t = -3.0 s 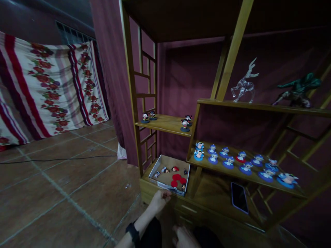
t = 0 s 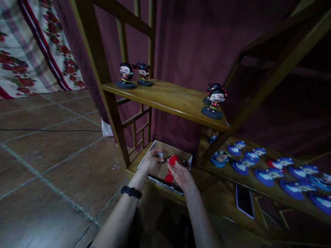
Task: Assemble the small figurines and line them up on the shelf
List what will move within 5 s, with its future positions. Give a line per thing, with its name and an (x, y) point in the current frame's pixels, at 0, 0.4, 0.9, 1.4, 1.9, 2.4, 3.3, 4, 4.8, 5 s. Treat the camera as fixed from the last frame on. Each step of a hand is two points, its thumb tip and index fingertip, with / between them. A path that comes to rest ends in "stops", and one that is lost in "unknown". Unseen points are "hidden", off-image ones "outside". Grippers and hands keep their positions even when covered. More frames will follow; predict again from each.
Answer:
small white-headed figurine: hidden (168, 156) (172, 159) (169, 156) (176, 157) (178, 157) (178, 158) (181, 160) stops
round red figurine base: (173, 161) (179, 166) (179, 164) (179, 163) (179, 165) (181, 164) (179, 166) (178, 167) (173, 165) (175, 166)
right hand: (176, 163)/(175, 158) (182, 171)/(182, 162) (181, 168)/(182, 160) (182, 168)/(184, 160) (183, 167)/(184, 161) (184, 167)/(185, 162) (183, 168)/(183, 163) (182, 166)/(182, 162) (178, 167)/(178, 160) (180, 166)/(179, 160)

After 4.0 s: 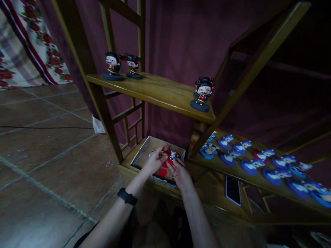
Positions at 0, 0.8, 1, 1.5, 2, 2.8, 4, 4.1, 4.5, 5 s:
small white-headed figurine: (173, 155) (171, 157) (173, 158) (175, 159) (173, 159) (171, 162) (170, 203) (170, 208) hidden hidden
round red figurine base: (170, 161) (166, 160) (168, 161) (169, 161) (168, 161) (166, 163) (175, 204) (175, 207) (174, 211) (175, 212)
left hand: (169, 157)/(170, 149) (169, 159)/(169, 158) (170, 159)/(169, 158) (171, 161)/(170, 159) (170, 162)/(170, 161) (169, 166)/(168, 165) (172, 224)/(179, 211) (171, 228)/(179, 215) (169, 234)/(178, 221) (172, 233)/(179, 222)
right hand: (174, 160)/(175, 157) (170, 161)/(171, 155) (172, 161)/(171, 155) (173, 161)/(173, 157) (172, 162)/(172, 157) (170, 165)/(169, 160) (175, 214)/(176, 194) (175, 218)/(177, 197) (174, 222)/(175, 201) (177, 223)/(177, 203)

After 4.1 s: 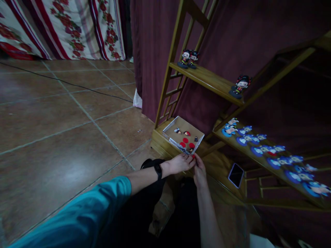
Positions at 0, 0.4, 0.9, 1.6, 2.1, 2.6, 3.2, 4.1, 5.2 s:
round red figurine base: (194, 157) (193, 159) (193, 160) (187, 159) (187, 161) (186, 162) (186, 161) hidden (188, 161)
left hand: (190, 164)/(196, 161) (189, 166)/(195, 163) (190, 167)/(195, 164) (188, 158)/(187, 155) (190, 160)/(188, 157) (190, 160)/(187, 158) (188, 163)/(189, 159) (185, 163)/(192, 158) (185, 163)/(189, 158)
right hand: (192, 163)/(195, 154) (191, 165)/(193, 156) (193, 165)/(194, 156) (191, 161)/(191, 156) (190, 160)/(191, 158) stops

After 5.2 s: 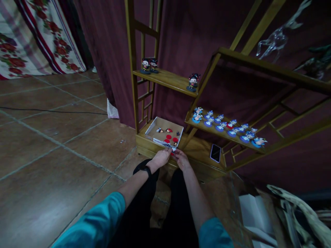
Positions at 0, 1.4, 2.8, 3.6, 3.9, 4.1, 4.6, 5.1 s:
small white-headed figurine: (174, 149) (170, 150) (171, 150) (171, 153) stops

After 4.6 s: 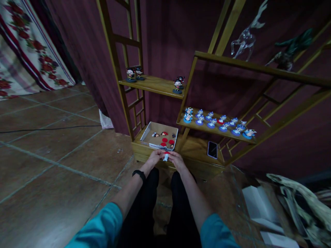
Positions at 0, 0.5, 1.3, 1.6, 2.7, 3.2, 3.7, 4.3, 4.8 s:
small white-headed figurine: (165, 158) (165, 156) (167, 151) stops

